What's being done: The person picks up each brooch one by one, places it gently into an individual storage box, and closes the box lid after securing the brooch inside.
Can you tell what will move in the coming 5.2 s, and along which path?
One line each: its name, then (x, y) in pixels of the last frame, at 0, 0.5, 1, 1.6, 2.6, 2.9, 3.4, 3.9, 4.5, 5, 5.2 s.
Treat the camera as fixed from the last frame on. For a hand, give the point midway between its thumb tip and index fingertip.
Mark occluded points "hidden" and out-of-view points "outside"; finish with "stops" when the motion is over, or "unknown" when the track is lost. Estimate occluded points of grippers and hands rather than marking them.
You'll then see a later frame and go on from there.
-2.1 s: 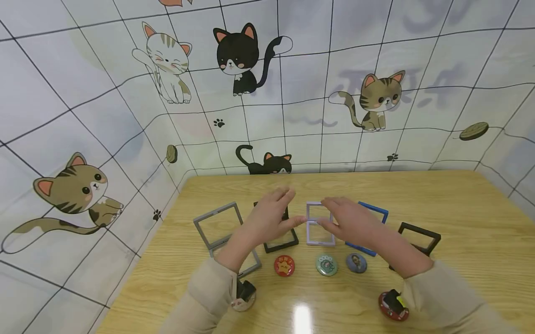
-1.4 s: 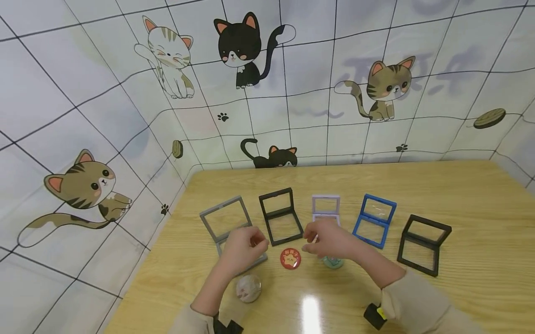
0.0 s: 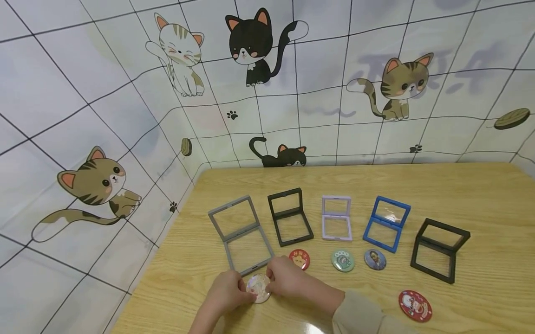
white round brooch: (258, 289) (258, 288) (259, 283) (253, 267) (247, 249) stops
left hand: (252, 300) (253, 298) (253, 289) (249, 269) (243, 251) stops
right hand: (272, 287) (272, 286) (270, 278) (266, 264) (259, 247) stops

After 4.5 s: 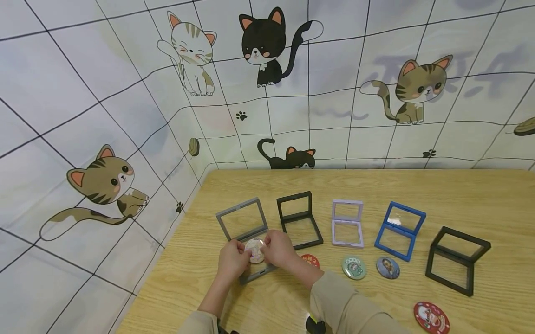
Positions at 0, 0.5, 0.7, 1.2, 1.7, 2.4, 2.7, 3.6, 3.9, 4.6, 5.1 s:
gray hinged display box: (249, 238) (249, 238) (249, 238) (249, 238) (249, 238) (249, 238) (249, 239) (249, 240) (250, 241) (257, 253) (256, 253)
left hand: (251, 252) (251, 253) (251, 252) (251, 253) (252, 253) (245, 253) (227, 241) (229, 225) (231, 223) (236, 236) (243, 249)
right hand: (267, 248) (267, 248) (268, 248) (268, 248) (269, 249) (275, 256) (278, 262) (280, 267) stops

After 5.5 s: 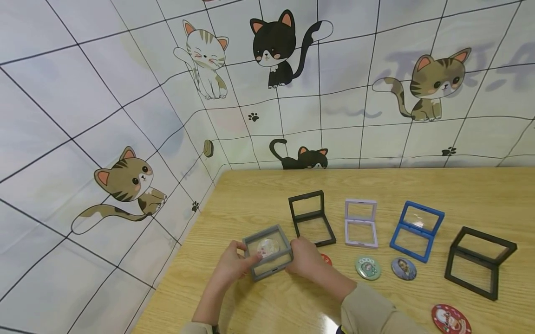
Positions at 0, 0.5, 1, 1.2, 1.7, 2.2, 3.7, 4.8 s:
left hand: (257, 252) (258, 253) (259, 254) (258, 254) (261, 255) (262, 257) (265, 264) (314, 264)
right hand: (293, 263) (293, 264) (293, 264) (294, 264) (294, 265) (294, 264) (295, 266) (336, 262)

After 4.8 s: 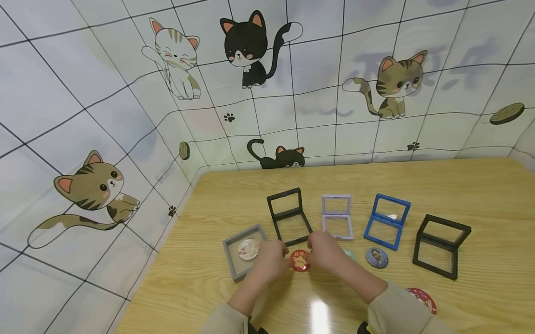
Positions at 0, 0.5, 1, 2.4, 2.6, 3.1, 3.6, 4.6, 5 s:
red brooch with yellow paw print: (300, 261) (300, 260) (301, 260) (297, 256) (296, 254) (296, 245) (295, 238) (291, 233) (291, 230)
left hand: (293, 260) (294, 265) (293, 266) (292, 255) (293, 252) (292, 244) (291, 237) (287, 232) (286, 230)
right hand: (313, 257) (312, 267) (311, 268) (307, 255) (307, 252) (306, 245) (306, 238) (301, 233) (301, 230)

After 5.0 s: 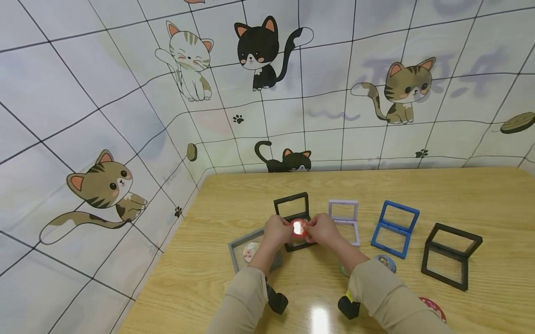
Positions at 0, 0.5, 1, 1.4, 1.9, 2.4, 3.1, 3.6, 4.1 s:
left hand: (295, 229) (293, 231) (295, 231) (295, 231) (293, 232) (291, 232) (291, 234) (291, 235) (281, 224)
right hand: (309, 230) (308, 229) (309, 229) (309, 229) (309, 230) (309, 231) (309, 231) (314, 233) (315, 244)

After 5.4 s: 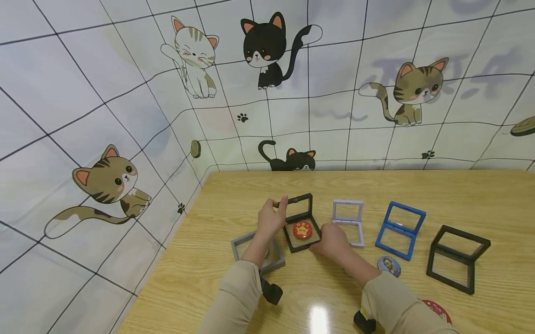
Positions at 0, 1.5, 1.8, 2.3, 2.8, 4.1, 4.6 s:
left hand: (287, 201) (294, 224) (297, 227) (297, 232) (298, 239) (301, 235) (300, 234)

